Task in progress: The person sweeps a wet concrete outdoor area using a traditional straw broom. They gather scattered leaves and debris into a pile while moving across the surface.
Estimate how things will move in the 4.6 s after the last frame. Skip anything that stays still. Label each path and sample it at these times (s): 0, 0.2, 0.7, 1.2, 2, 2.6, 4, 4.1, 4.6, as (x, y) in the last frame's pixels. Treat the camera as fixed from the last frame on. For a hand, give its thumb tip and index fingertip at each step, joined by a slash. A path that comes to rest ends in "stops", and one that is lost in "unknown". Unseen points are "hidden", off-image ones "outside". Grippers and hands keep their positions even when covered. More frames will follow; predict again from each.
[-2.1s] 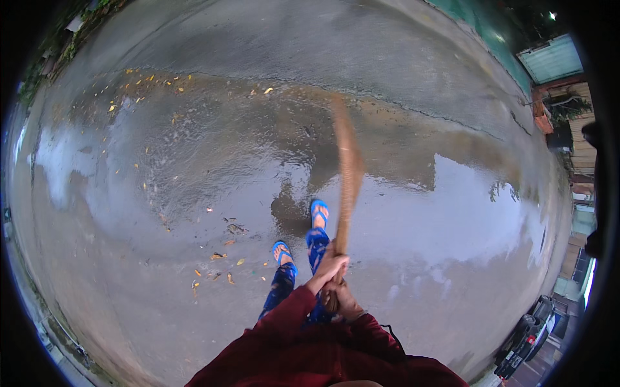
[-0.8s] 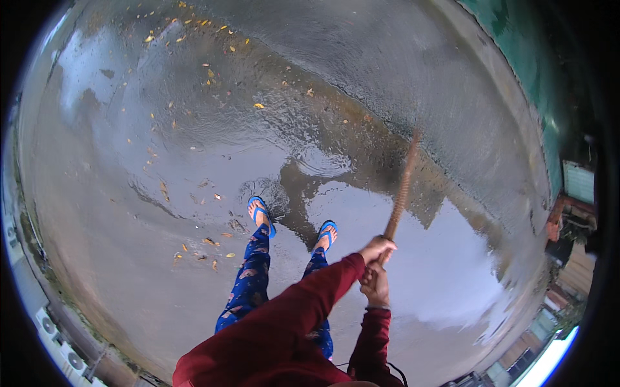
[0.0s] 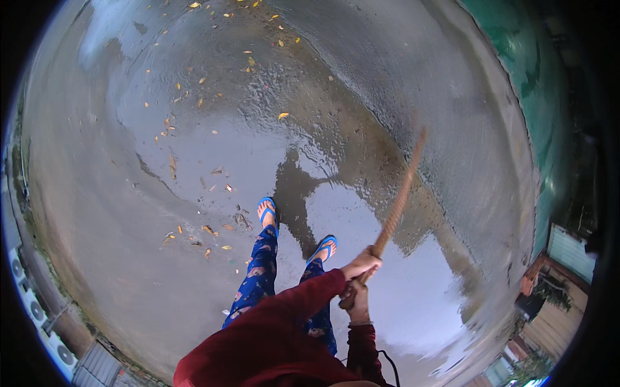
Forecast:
straw broom: (395, 213) (372, 187) (238, 141) (302, 114) (207, 112) (250, 276) (178, 173) (184, 195) (264, 293)
left hand: (381, 264)/(378, 254) (359, 230)/(352, 234) (257, 206)/(248, 194) (302, 153)/(298, 157) (237, 146)/(234, 142) (283, 260)/(287, 259) (216, 151)/(218, 154) (222, 177)/(221, 179) (282, 266)/(284, 267)
right hand: (351, 281)/(350, 285) (327, 239)/(323, 240) (241, 250)/(242, 247) (267, 170)/(268, 174) (220, 180)/(223, 184) (279, 272)/(282, 268) (228, 179)/(232, 175) (244, 205)/(247, 198) (290, 278)/(294, 275)

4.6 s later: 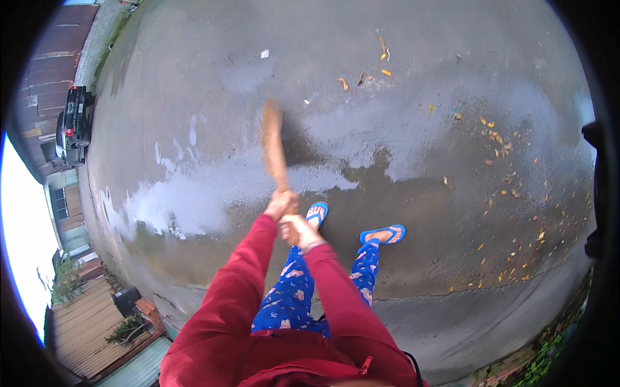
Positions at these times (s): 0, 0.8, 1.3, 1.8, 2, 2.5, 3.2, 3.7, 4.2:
straw broom: (276, 163) (370, 175) (445, 173) (334, 132) (438, 119) (312, 80) (343, 63) (284, 83) (447, 85)
left hand: (296, 195)/(294, 196) (373, 236)/(362, 217) (414, 232)/(416, 207) (343, 193)/(332, 181) (409, 176)/(408, 151) (331, 131)/(312, 123) (346, 141)/(326, 122) (313, 102)/(295, 104) (423, 118)/(427, 111)
right hand: (284, 217)/(285, 222) (355, 271)/(356, 273) (374, 242)/(373, 243) (314, 214)/(315, 217) (372, 178)/(366, 176) (310, 150)/(311, 154) (304, 174)/(303, 180) (461, 150)/(460, 148) (389, 158)/(387, 153)

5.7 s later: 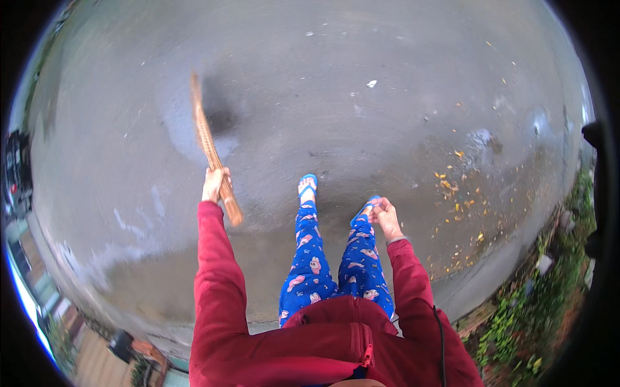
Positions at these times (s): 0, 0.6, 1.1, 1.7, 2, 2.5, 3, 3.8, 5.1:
straw broom: (208, 147) (431, 173) (372, 87) (487, 169) (465, 88) (510, 170) (515, 162) (475, 178) (525, 147)
left hand: (227, 172)/(223, 167) (403, 204)/(404, 185) (366, 117)/(364, 120) (476, 189)/(472, 179) (457, 110)/(454, 108) (503, 179)/(499, 176) (504, 160)/(504, 158) (477, 140)/(475, 136) (509, 109)/(506, 106)
right hand: (374, 209)/(372, 204) (385, 264)/(385, 260) (418, 259)/(417, 255) (409, 271)/(408, 268) (430, 253)/(430, 251) (458, 161)/(457, 159) (483, 187)/(478, 179) (489, 123)/(485, 121) (517, 84)/(511, 86)

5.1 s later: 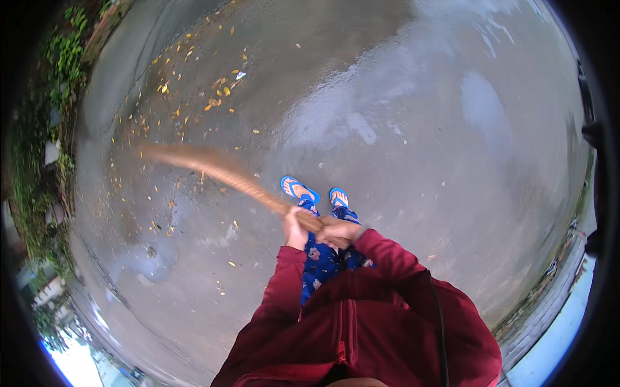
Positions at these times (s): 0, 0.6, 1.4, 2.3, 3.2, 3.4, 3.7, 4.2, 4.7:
straw broom: (237, 181) (437, 149) (339, 139) (341, 153) (360, 145) (267, 192) (182, 227) (253, 217) (179, 242)
left hand: (292, 206)/(295, 208) (241, 307)/(239, 310) (229, 256)/(228, 246) (270, 212)/(270, 210) (245, 321)/(244, 313) (237, 328)/(238, 323) (209, 271)/(218, 266) (286, 250)/(286, 254) (212, 253)/(214, 254)
right hand: (314, 239)/(311, 233) (404, 175)/(401, 176) (381, 226)/(377, 212) (343, 201)/(345, 201) (354, 173)/(354, 176) (270, 259)/(271, 259) (219, 254)/(222, 256) (266, 272)/(268, 275) (216, 281)/(219, 281)

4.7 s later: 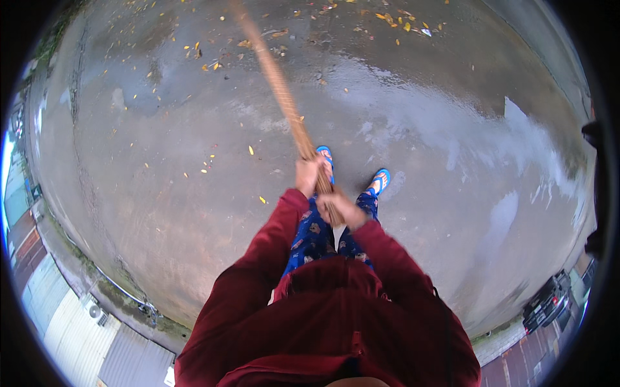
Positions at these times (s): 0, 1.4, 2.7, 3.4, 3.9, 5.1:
straw broom: (289, 111) (278, 98) (477, 81) outside (504, 102) (512, 51)
left hand: (323, 158)/(323, 161) (318, 130)/(319, 135) (480, 127)/(477, 128) (392, 29)/(391, 33) (468, 86)/(464, 87) (308, 18)/(313, 19)
right hand: (320, 199)/(319, 200) (322, 166)/(325, 169) (469, 139)/(469, 142) (409, 47)/(407, 52) (484, 117)/(482, 118) (502, 69)/(500, 71)

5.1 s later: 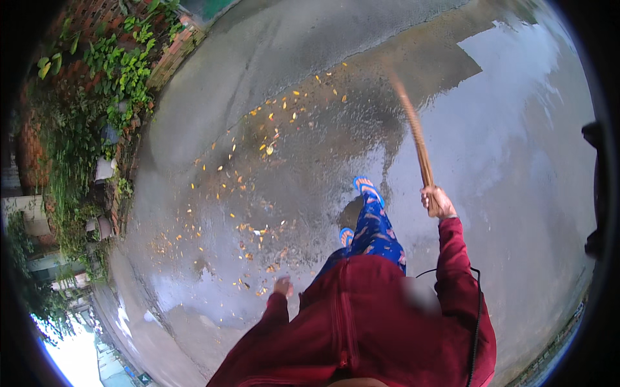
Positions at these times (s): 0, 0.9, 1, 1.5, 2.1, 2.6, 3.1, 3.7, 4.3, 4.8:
straw broom: (419, 147) (350, 126) (380, 114) (415, 95) (324, 119) (392, 60) (305, 111) (332, 75) (251, 183) (300, 159)
left hand: (289, 279)/(292, 274) (277, 241)/(277, 232) (279, 238)/(280, 230) (278, 284)/(276, 276) (274, 258)/(274, 250) (299, 284)/(298, 278) (288, 244)/(290, 236) (321, 278)/(320, 272) (285, 203)/(297, 204) (335, 167)/(337, 172)
right hand: (423, 190)/(424, 192) (381, 180)/(382, 182) (404, 175)/(404, 177) (393, 130)/(395, 131) (373, 156)/(376, 157) (380, 93)/(381, 97) (344, 131)/(347, 133) (345, 94)/(347, 92) (297, 183)/(302, 180) (322, 195)/(324, 197)

